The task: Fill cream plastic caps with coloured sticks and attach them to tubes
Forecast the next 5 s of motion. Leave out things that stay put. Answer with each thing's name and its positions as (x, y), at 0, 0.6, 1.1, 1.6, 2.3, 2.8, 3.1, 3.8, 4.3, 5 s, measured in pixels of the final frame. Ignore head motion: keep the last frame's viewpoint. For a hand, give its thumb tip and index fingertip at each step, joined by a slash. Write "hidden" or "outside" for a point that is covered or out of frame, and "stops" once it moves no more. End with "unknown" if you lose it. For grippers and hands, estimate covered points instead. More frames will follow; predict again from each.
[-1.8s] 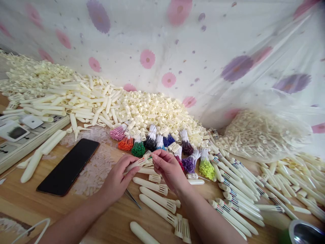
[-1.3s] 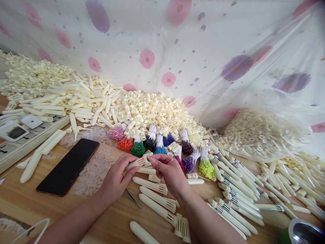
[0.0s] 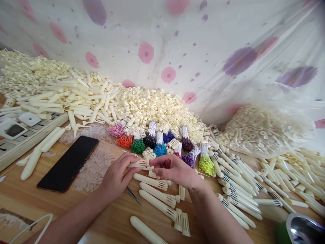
cream tube with slotted cap: (137, 164) (128, 152) (129, 158) (138, 152) (143, 157) (145, 163) (144, 164) (143, 164) (145, 165) (145, 166)
black-tipped stick: hidden hidden hidden (149, 145) (174, 141) (167, 152) (164, 153) (153, 159) (154, 162) (154, 164)
left hand: (136, 166)/(140, 163) (129, 154)/(131, 154) (135, 153)/(135, 159) (145, 138)/(143, 144) (146, 156)/(145, 160) (148, 166)/(148, 162) (148, 166)/(148, 162) (147, 165)/(148, 162) (147, 167)/(148, 165) (148, 169)/(149, 166)
right hand: (151, 171)/(147, 169) (157, 143)/(151, 140) (153, 141)/(150, 143) (152, 152)/(147, 152) (188, 134)/(190, 131) (180, 145)/(182, 143) (171, 149)/(173, 146) (156, 155)/(158, 157) (159, 158)/(160, 163) (161, 163)/(158, 165)

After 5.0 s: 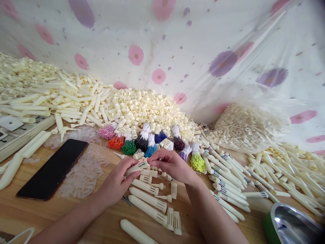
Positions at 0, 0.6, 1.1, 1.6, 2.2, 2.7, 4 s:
cream tube with slotted cap: (136, 167) (139, 174) (132, 160) (133, 158) (139, 164) (142, 165) (138, 167)
light-blue-tipped stick: hidden hidden hidden hidden (148, 157) (166, 151) (151, 162)
left hand: (139, 170)/(140, 167) (141, 175)/(143, 173) (135, 161)/(135, 164) (138, 160)/(138, 166) (148, 157)/(145, 163) (142, 169)/(145, 165) (139, 169)/(144, 162)
right hand: (150, 163)/(147, 165) (155, 173)/(153, 177) (152, 153)/(147, 152) (151, 152)/(149, 150) (155, 163)/(148, 160) (178, 145)/(180, 143) (155, 161)/(152, 160)

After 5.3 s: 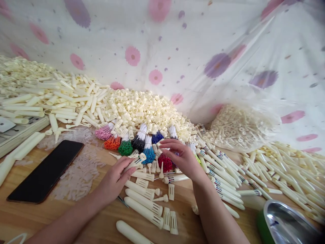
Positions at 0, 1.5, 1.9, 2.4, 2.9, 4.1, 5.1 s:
cream tube with slotted cap: (134, 163) (133, 160) (133, 161) (136, 165) (136, 165) (136, 172) (114, 154)
dark-blue-tipped stick: hidden (154, 142) (162, 137) (158, 151) (155, 152) hidden hidden
left hand: (135, 167)/(137, 165) (135, 162)/(137, 168) (134, 164)/(135, 163) (136, 168)/(137, 164) (137, 169)/(138, 165) (134, 173)/(137, 168) (112, 155)/(112, 152)
right hand: (162, 151)/(157, 150) (152, 150)/(151, 153) (169, 137)/(167, 134) (173, 142)/(176, 140) (166, 144)/(168, 142) (153, 159)/(151, 163) (109, 189)/(113, 181)

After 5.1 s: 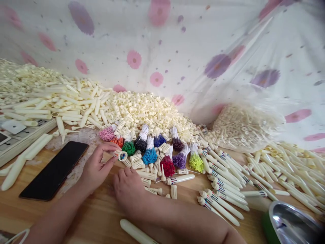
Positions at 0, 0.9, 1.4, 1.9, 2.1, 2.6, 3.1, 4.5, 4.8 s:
cream tube with slotted cap: (117, 154) (131, 179) (129, 186) (130, 185) (131, 183) (131, 174) (130, 173) (125, 154) (121, 153)
teal metal tweezers: hidden (155, 172) (151, 180) (149, 179) (149, 179) (152, 172) (152, 172) (151, 166) (144, 175)
left hand: (115, 154)/(116, 152) (130, 179)/(139, 175) (132, 179)/(134, 190) (133, 178)/(136, 190) (133, 178)/(136, 186) (132, 175)/(134, 170) (132, 175)/(134, 169) (127, 156)/(124, 151) (123, 152)/(122, 148)
right hand: (113, 188)/(117, 181) (166, 170)/(160, 171) (161, 179)/(156, 181) (158, 179)/(157, 182) (158, 178)/(158, 183) (159, 170)/(157, 176) (160, 172)/(157, 171) (150, 166)/(155, 167) (122, 191)/(127, 183)

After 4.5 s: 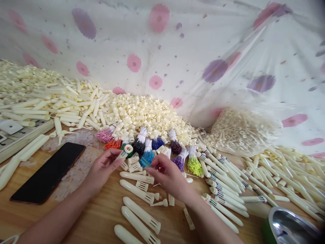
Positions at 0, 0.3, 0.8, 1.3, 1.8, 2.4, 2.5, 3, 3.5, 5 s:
cream tube with slotted cap: (122, 156) (118, 155) (124, 163) (136, 169) (154, 171) (152, 172) (151, 171) (146, 177) (148, 179) (144, 175)
red-tipped stick: hidden hidden hidden hidden (165, 163) (181, 157) (183, 151) (174, 161) (169, 164) (157, 169)
teal metal tweezers: (148, 169) (141, 178) (128, 193) (128, 193) hidden hidden hidden hidden hidden hidden
left hand: (124, 158)/(122, 153) (120, 154)/(120, 151) (128, 159)/(128, 159) (142, 163)/(141, 167) (160, 158)/(159, 164) (159, 163)/(155, 170) (154, 167)/(153, 172) (150, 179)/(148, 179) (152, 181)/(150, 180) (147, 178)/(150, 173)
right hand: (147, 169)/(152, 170) (118, 195)/(123, 186) (166, 162)/(162, 161) (170, 164)/(165, 164) (167, 168)/(162, 169) (189, 162)/(189, 161) (198, 150)/(201, 151) (189, 152)/(193, 154) (177, 158)/(181, 160) (163, 168)/(156, 168)

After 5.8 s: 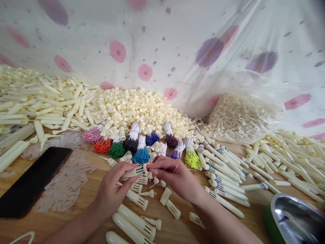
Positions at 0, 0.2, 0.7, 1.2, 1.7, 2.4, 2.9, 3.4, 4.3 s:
cream tube with slotted cap: (134, 172) (136, 175) (137, 178) (135, 174) (133, 171) (132, 171) (133, 171) (143, 173) (140, 175)
red-tipped stick: (145, 167) (147, 172) (149, 176) (145, 170) hidden hidden hidden hidden hidden
dark-brown-tipped stick: hidden hidden hidden hidden hidden hidden hidden (166, 146) (172, 157)
left hand: (135, 174)/(137, 167) (138, 177)/(141, 172) (140, 180)/(143, 175) (138, 177)/(140, 170) (135, 172)/(136, 169) (138, 173)/(137, 170) (138, 173)/(137, 170) (152, 172)/(152, 177) (141, 178)/(145, 171)
right hand: (150, 172)/(145, 169) (151, 174)/(147, 176) (151, 179)/(152, 180) (152, 175)/(147, 174) (156, 160)/(152, 156) (174, 141)/(168, 142) (170, 150)/(165, 148) (167, 155)/(164, 158) (190, 151)/(194, 151)

